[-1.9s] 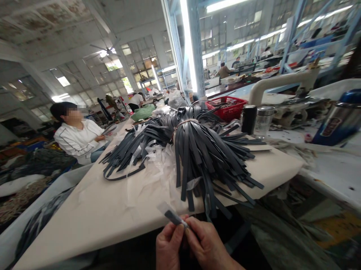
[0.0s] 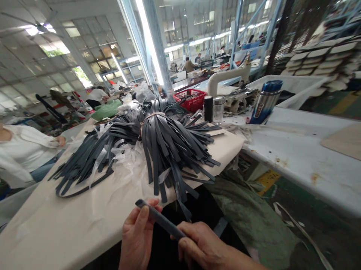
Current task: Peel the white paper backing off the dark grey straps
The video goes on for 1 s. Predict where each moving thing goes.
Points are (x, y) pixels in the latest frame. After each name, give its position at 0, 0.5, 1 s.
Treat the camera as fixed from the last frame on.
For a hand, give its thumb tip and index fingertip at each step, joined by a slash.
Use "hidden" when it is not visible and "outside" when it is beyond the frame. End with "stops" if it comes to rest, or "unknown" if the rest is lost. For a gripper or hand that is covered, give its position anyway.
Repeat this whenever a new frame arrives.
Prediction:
dark grey strap: (161, 220) (177, 224) (264, 217)
right hand: (181, 244)/(175, 247) (195, 230)/(193, 229) (292, 196)/(256, 209)

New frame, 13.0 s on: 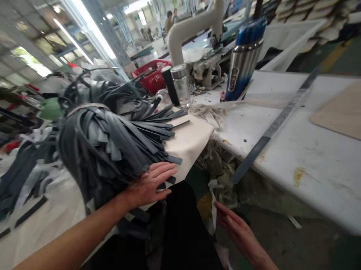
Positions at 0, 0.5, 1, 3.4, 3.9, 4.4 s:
white paper backing strip: (213, 210) outside outside hidden hidden outside
left hand: (168, 187)/(176, 172) (133, 266)/(140, 236) outside unknown
right hand: (227, 214)/(216, 203) outside/(177, 253) outside outside (102, 229)/(105, 228) outside

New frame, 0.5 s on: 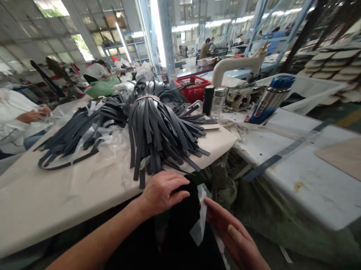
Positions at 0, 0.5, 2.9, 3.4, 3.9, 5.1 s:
dark grey strap: hidden hidden hidden hidden (120, 189) (85, 217)
white paper backing strip: (200, 215) (165, 201) hidden hidden (66, 220) (62, 226)
left hand: (189, 194)/(190, 183) (167, 227)/(167, 216) unknown
right hand: (229, 224)/(209, 202) (176, 229)/(171, 198) (149, 220)/(150, 219) (154, 178)/(154, 179) (122, 185)/(126, 190) (89, 211)/(102, 219)

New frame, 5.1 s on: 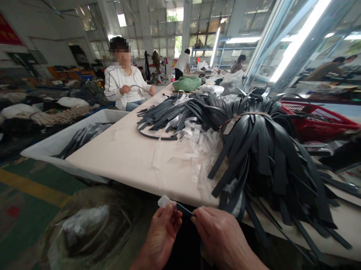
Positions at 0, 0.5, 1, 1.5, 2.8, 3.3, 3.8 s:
dark grey strap: (185, 211) (175, 198) (125, 248) (173, 243) (178, 231) (178, 237) (172, 233)
white paper backing strip: (165, 202) (127, 194) (93, 209) (144, 217) (157, 215) (161, 219) (159, 222)
left hand: (172, 205)/(171, 206) (136, 200)/(136, 199) (104, 215)/(97, 219) (152, 221)/(152, 221) (162, 222)/(163, 220) (163, 224)/(166, 223) (164, 229)/(166, 228)
right hand: (196, 212)/(200, 228) (221, 193)/(219, 199) unknown

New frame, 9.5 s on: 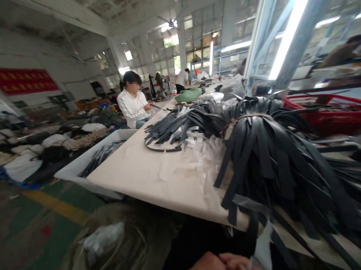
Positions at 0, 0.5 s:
left hand: outside (138, 165)/(133, 161)

